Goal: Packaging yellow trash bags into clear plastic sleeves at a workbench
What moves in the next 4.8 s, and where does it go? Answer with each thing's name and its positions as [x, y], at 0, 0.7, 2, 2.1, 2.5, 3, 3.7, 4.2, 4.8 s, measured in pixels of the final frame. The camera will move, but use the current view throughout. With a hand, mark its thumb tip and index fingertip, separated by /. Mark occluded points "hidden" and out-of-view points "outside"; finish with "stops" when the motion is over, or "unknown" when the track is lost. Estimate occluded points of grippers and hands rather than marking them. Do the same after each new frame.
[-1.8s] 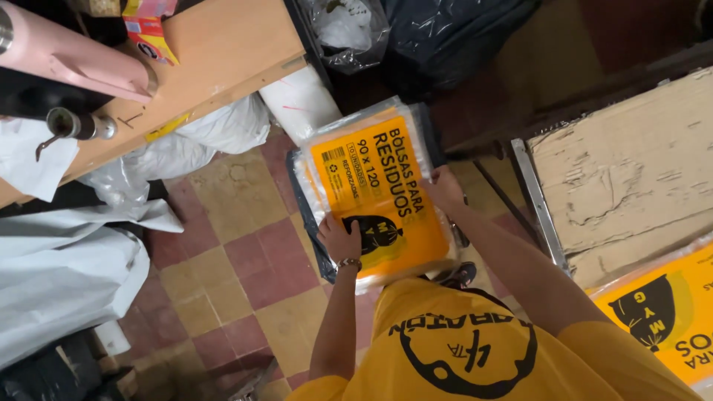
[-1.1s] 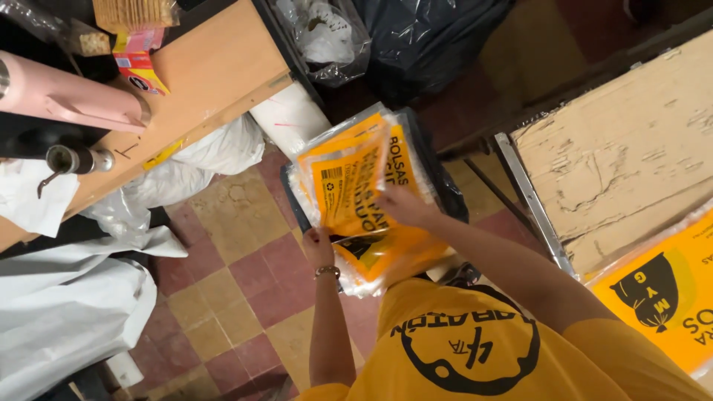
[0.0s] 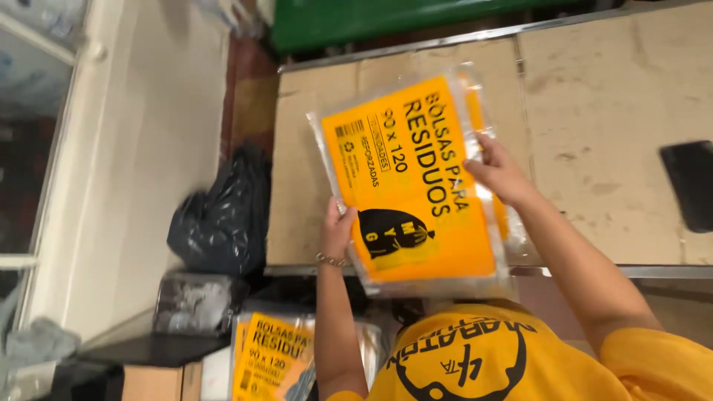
bunch of yellow printed plastic sleeves: [409, 187] [436, 194] [443, 189] [441, 195] [437, 198] [446, 190] [458, 180] stops
left hand: [355, 208]/[331, 196] [445, 176]/[435, 156] [445, 149]/[449, 146] [438, 152]/[445, 139] [442, 161]/[449, 151] [441, 147]/[452, 113] [441, 143]/[458, 133] [453, 152]/[462, 160] [439, 135]/[453, 134]
right hand: [466, 168]/[466, 137] [458, 144]/[457, 128] [463, 131]/[459, 112] [465, 130]/[459, 114] [455, 134]/[457, 113] [468, 143]/[468, 132] [468, 132]/[475, 132] [483, 112]/[492, 108] [479, 130]/[470, 130]

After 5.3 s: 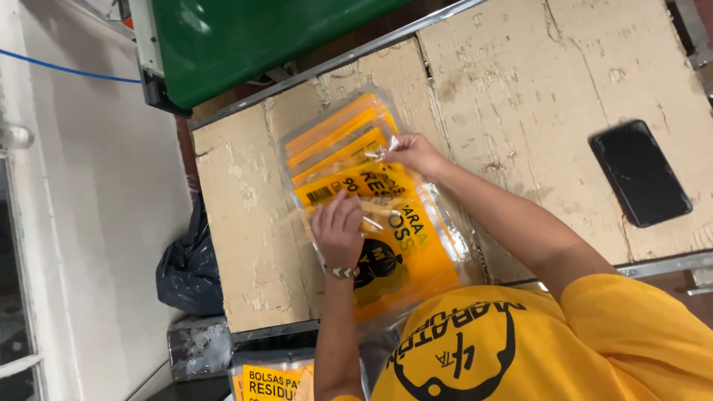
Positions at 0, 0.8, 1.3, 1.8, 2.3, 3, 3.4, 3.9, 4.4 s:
left hand: [352, 208]/[361, 212] [367, 203]/[377, 204] [363, 177]/[364, 180] [365, 182]/[370, 187] [368, 173]/[369, 181] [367, 183]/[370, 185] [373, 179]/[366, 182] [360, 185]/[364, 174] [359, 191]/[372, 190]
right hand: [378, 159]/[384, 158] [392, 168]/[390, 158] [391, 159]/[381, 145] [390, 162]/[381, 141] [393, 162]/[386, 132] [385, 158]/[384, 143] [385, 168]/[388, 168] [381, 187]/[390, 180] [390, 166]/[389, 154]

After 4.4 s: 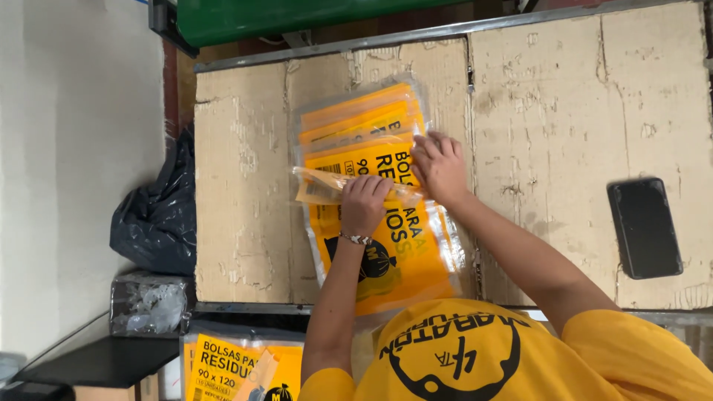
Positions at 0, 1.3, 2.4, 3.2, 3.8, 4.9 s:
left hand: [376, 183]/[390, 185] [385, 179]/[389, 185] [371, 182]/[372, 167] [381, 186]/[384, 185] [376, 191]/[388, 176] [378, 189]/[385, 187]
right hand: [410, 164]/[412, 152] [407, 182]/[409, 177] [400, 164]/[408, 178] [405, 169]/[409, 168] [410, 156]/[413, 149] [410, 167]/[418, 159]

